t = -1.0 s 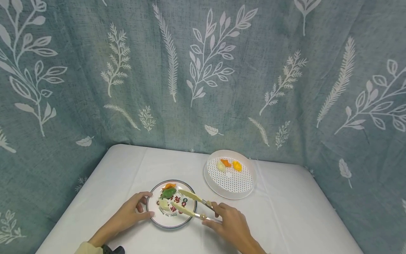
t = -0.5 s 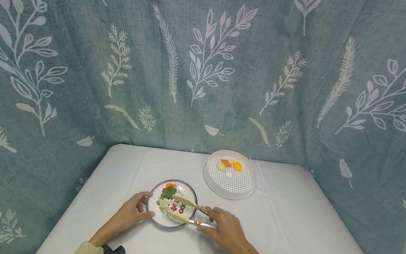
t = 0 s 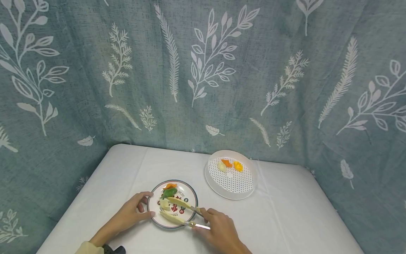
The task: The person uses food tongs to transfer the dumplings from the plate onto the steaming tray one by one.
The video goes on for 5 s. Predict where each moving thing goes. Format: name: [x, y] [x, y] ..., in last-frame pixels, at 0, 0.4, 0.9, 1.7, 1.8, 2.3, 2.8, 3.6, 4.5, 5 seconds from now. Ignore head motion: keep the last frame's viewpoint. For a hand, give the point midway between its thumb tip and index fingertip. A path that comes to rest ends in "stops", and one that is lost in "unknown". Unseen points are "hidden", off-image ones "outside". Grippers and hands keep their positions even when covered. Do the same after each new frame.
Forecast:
yellow-tipped metal food tongs: [192, 216] [189, 215] [190, 214] [202, 205] [205, 204] [220, 194] [235, 189] [247, 185] [247, 181] [249, 180]
white dumpling: [164, 205] [164, 205] [165, 203] [178, 193] [181, 191] [198, 179] [214, 173] [230, 172] stops
right hand: [200, 215] [198, 213] [199, 212] [211, 205] [213, 204] [228, 196] [241, 190] [256, 187] [256, 184] [256, 182]

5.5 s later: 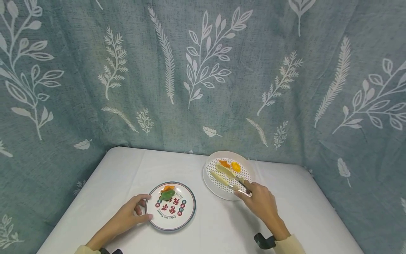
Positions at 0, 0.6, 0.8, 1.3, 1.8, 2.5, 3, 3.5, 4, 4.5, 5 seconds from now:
yellow-tipped metal food tongs: [235, 183] [222, 191] [216, 194] [206, 199] [201, 201] [196, 202] [193, 202] [191, 202] [195, 202] [206, 197] [217, 189]
green dumpling: [167, 195] [167, 195] [167, 195] [167, 195] [167, 195] [167, 195] [167, 195] [167, 195] [173, 193] [182, 185] [196, 175]
right hand: [242, 184] [229, 192] [224, 195] [215, 202] [209, 201] [205, 202] [203, 202] [200, 202] [206, 202] [215, 197] [226, 190]

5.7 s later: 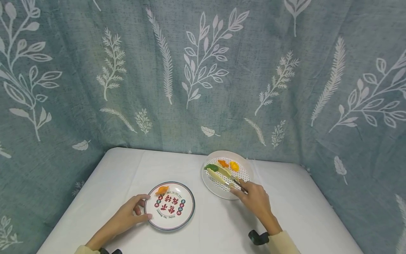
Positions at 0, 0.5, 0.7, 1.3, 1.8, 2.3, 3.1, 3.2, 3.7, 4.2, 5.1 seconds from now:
yellow-tipped metal food tongs: [232, 181] [234, 182] [233, 182] [233, 181] [225, 181] [209, 192] [196, 196] [195, 196] [192, 196] [188, 197] [186, 197]
right hand: [238, 182] [241, 182] [241, 183] [241, 183] [232, 183] [216, 191] [204, 196] [203, 196] [200, 196] [198, 196] [195, 196]

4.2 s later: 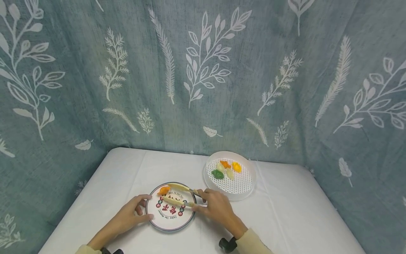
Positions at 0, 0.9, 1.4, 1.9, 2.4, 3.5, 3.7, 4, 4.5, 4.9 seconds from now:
yellow-tipped metal food tongs: [189, 198] [187, 198] [196, 197] [217, 194] [242, 194] [248, 189] [248, 189] [248, 189] [249, 188] [243, 190]
orange dumpling: [164, 190] [164, 190] [173, 187] [194, 181] [220, 178] [230, 178] stops
right hand: [200, 197] [197, 197] [205, 196] [226, 195] [249, 194] [257, 190] [257, 190] [256, 192] [257, 188] [250, 189]

